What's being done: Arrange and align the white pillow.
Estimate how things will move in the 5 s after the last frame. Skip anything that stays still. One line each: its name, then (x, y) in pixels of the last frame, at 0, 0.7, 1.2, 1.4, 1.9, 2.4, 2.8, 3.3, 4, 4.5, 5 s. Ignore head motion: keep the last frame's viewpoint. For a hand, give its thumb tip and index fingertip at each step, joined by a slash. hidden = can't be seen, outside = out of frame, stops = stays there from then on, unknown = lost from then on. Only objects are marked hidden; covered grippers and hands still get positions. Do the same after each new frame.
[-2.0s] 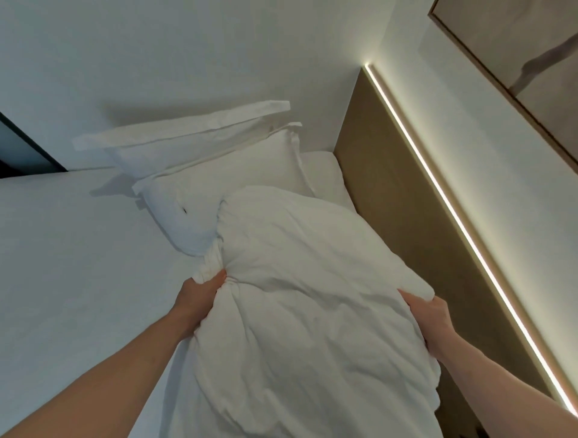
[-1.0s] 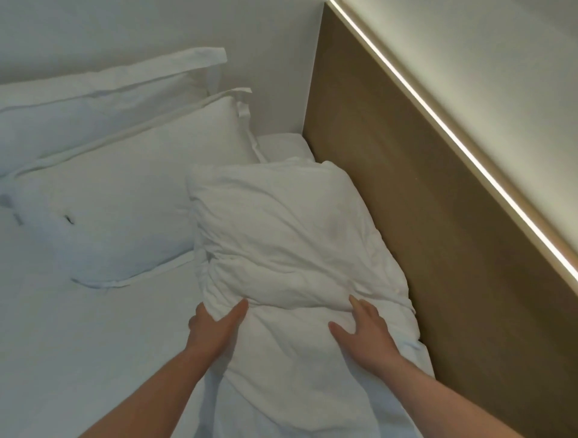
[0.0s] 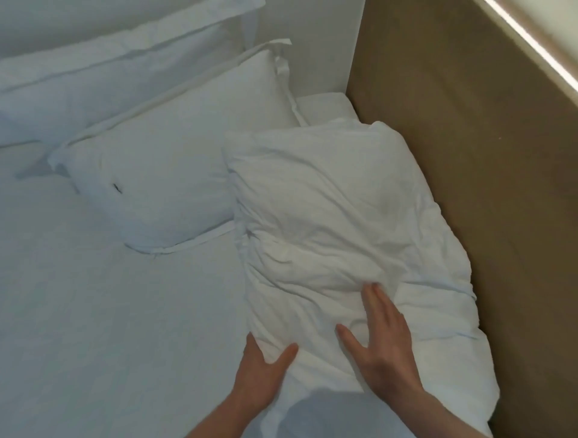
white folded quilt: (352, 280) (303, 239) (294, 223) (304, 224) (316, 232) (305, 229) (290, 233) (287, 250) (287, 250) (287, 250) (342, 291)
white pillow with small dark tag: (176, 158) (176, 158) (176, 158) (193, 166) (149, 191) (123, 218) (141, 214) (117, 244) (8, 368) (67, 300) (67, 300)
left hand: (301, 347)/(269, 324) (160, 231)/(146, 210) (156, 179)/(112, 132) (169, 181)/(135, 159) (116, 182)/(105, 193) (18, 255)/(15, 260) (83, 270)/(84, 268) outside outside outside (259, 347)/(242, 321)
right hand: (341, 325)/(367, 285) (247, 251)/(278, 210) (256, 259)/(280, 229) (264, 250)/(287, 225) (258, 260)/(284, 230) (258, 271)/(285, 240) (260, 267)/(284, 239) (156, 286)/(157, 229) outside (164, 345)/(177, 309) (349, 397)/(410, 424)

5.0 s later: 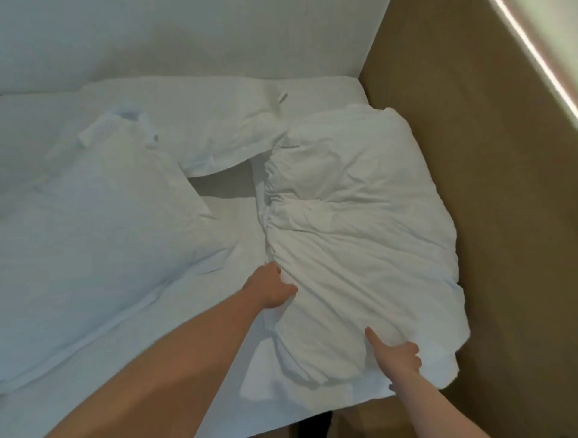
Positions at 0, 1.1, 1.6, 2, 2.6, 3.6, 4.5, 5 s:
white folded quilt: (361, 248) (371, 241) (359, 237) (367, 241) (366, 251) (369, 223) stops
white pillow with small dark tag: (90, 253) (90, 253) (90, 253) (90, 253) (90, 253) (90, 253) (26, 279) (103, 293)
left hand: (297, 287)/(277, 270) (294, 189)/(269, 186) (280, 132)/(273, 137) (312, 140)/(302, 119) (325, 270)/(318, 236) (1, 336)/outside outside unknown
right hand: (365, 328)/(408, 350) (313, 268)/(333, 240) (318, 264)/(319, 268) (322, 275)/(324, 257) (331, 328)/(345, 305) (142, 291)/(166, 258) (120, 275)/(153, 246) outside/(75, 136)

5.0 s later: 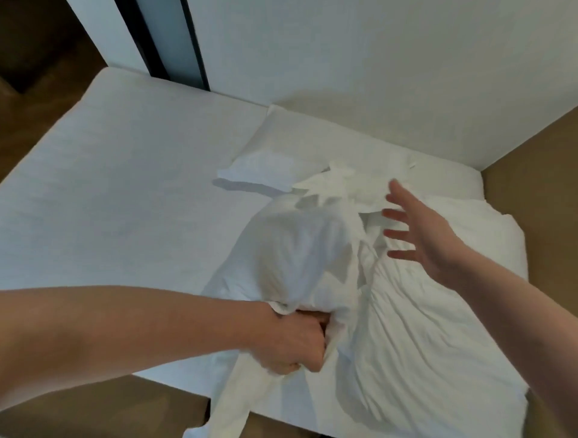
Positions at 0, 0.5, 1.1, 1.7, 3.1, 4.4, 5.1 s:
white pillow with small dark tag: (267, 265) (326, 306) (366, 343) (489, 357) (418, 281) stops
plain white pillow: (316, 154) (316, 154) (316, 154) (316, 154) (316, 154) (324, 166) (293, 198)
right hand: (389, 183)/(378, 197) (388, 303)/(394, 294) (432, 364)/(425, 343) outside (449, 320)/(462, 297) (350, 188)/(354, 195) (324, 267)/(331, 255)

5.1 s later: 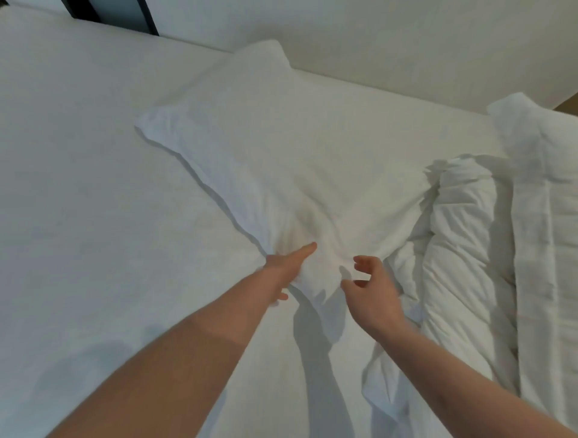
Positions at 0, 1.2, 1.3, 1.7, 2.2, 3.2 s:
plain white pillow: (284, 172) (204, 267) (208, 268) (220, 357) hidden outside
left hand: (322, 241)/(301, 261) (143, 322)/(141, 328) (146, 312)/(140, 321) (111, 338)/(74, 309) unknown
right hand: (345, 279)/(354, 258) (260, 298)/(299, 302) (265, 295)/(294, 303) (361, 347)/(367, 337) unknown

